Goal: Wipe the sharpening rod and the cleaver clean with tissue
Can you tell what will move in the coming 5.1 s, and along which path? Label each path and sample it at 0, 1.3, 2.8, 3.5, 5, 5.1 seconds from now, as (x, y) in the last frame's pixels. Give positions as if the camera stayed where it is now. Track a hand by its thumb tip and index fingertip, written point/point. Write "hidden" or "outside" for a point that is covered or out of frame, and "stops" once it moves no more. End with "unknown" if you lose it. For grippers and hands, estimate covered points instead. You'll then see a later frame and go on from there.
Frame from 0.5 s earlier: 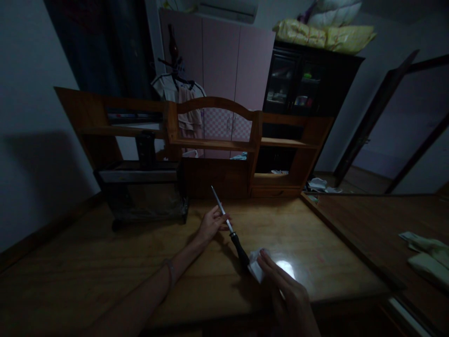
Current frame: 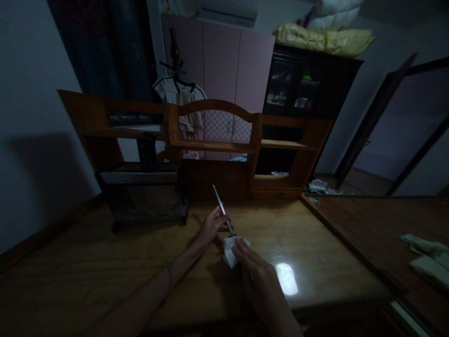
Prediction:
white tissue: (233, 250) (233, 252) (242, 284) (228, 251) stops
right hand: (250, 267)/(232, 247) (253, 273)/(231, 246) (263, 304)/(240, 278) (242, 264)/(225, 246) (244, 268)/(227, 245) (245, 271)/(227, 248)

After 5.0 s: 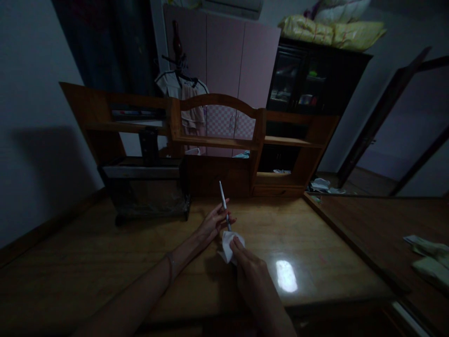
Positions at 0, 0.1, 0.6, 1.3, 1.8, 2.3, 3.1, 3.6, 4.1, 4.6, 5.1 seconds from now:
white tissue: (230, 245) (231, 248) (236, 270) (234, 257) (232, 256) (238, 274) (227, 252) (227, 265) (234, 282) (252, 260) (275, 250)
right hand: (245, 263)/(229, 240) (246, 266)/(229, 244) (255, 291)/(233, 265) (256, 278)/(234, 255) (251, 275)/(231, 256) (259, 297)/(238, 273) (240, 266)/(225, 253) (240, 276)/(223, 270) (251, 297)/(234, 290) (269, 269)/(259, 256) (285, 257)/(282, 245)

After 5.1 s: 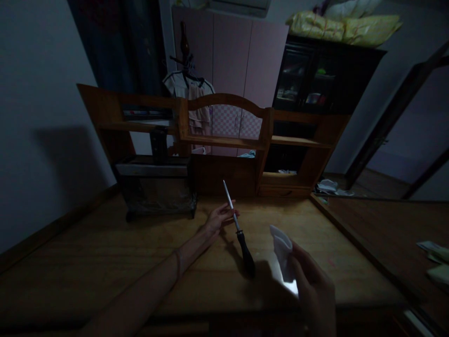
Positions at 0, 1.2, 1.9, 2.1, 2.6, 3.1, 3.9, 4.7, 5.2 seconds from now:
white tissue: (282, 251) (245, 258) (250, 276) (250, 277) (259, 252) (242, 243) (249, 274) (290, 276) (286, 270)
right hand: (293, 259)/(289, 246) (261, 280)/(241, 257) (269, 299)/(247, 274) (265, 298)/(246, 276) (274, 268)/(263, 249) (252, 260)/(239, 241) (266, 293)/(246, 272) (293, 301)/(289, 274) (288, 293)/(277, 280)

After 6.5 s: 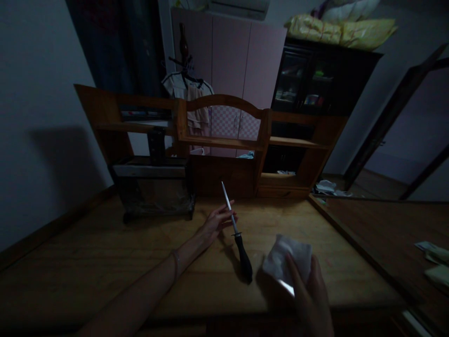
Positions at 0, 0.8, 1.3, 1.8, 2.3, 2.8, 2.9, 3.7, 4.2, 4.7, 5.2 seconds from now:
white tissue: hidden (237, 251) (239, 268) (245, 279) (234, 252) (236, 271) (237, 279) (239, 254) (235, 257) (236, 271) (238, 282)

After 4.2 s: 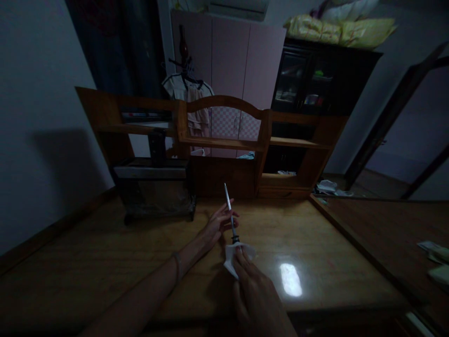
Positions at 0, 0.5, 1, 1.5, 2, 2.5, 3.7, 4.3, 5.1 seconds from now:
white tissue: (236, 258) (237, 272) (240, 283) (236, 253) (237, 267) (238, 287) (239, 260) (246, 287) (251, 257)
right hand: (242, 285)/(232, 254) (248, 305)/(233, 269) (257, 313)/(235, 281) (244, 280)/(233, 252) (245, 298)/(232, 265) (255, 316)/(235, 288) (248, 289)/(235, 254) (262, 323)/(240, 284) (256, 284)/(244, 255)

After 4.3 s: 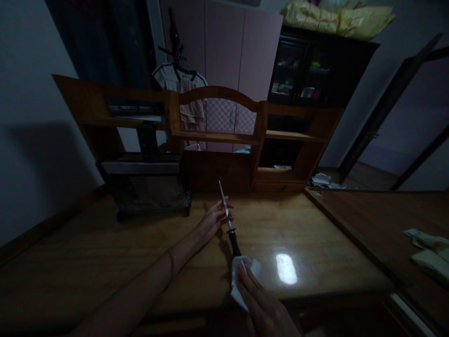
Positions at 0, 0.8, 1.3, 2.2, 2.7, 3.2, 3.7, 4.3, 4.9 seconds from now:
white tissue: (242, 278) (247, 250) (236, 250) (242, 271) (243, 273) (256, 259) (246, 245) (234, 249) (238, 264)
right hand: (258, 310)/(236, 275) (252, 275)/(240, 248) (240, 277)/(229, 245) (254, 304)/(236, 267) (256, 300)/(239, 269) (265, 284)/(255, 256) (254, 272)/(245, 244) (239, 276)/(225, 245) (247, 292)/(227, 265)

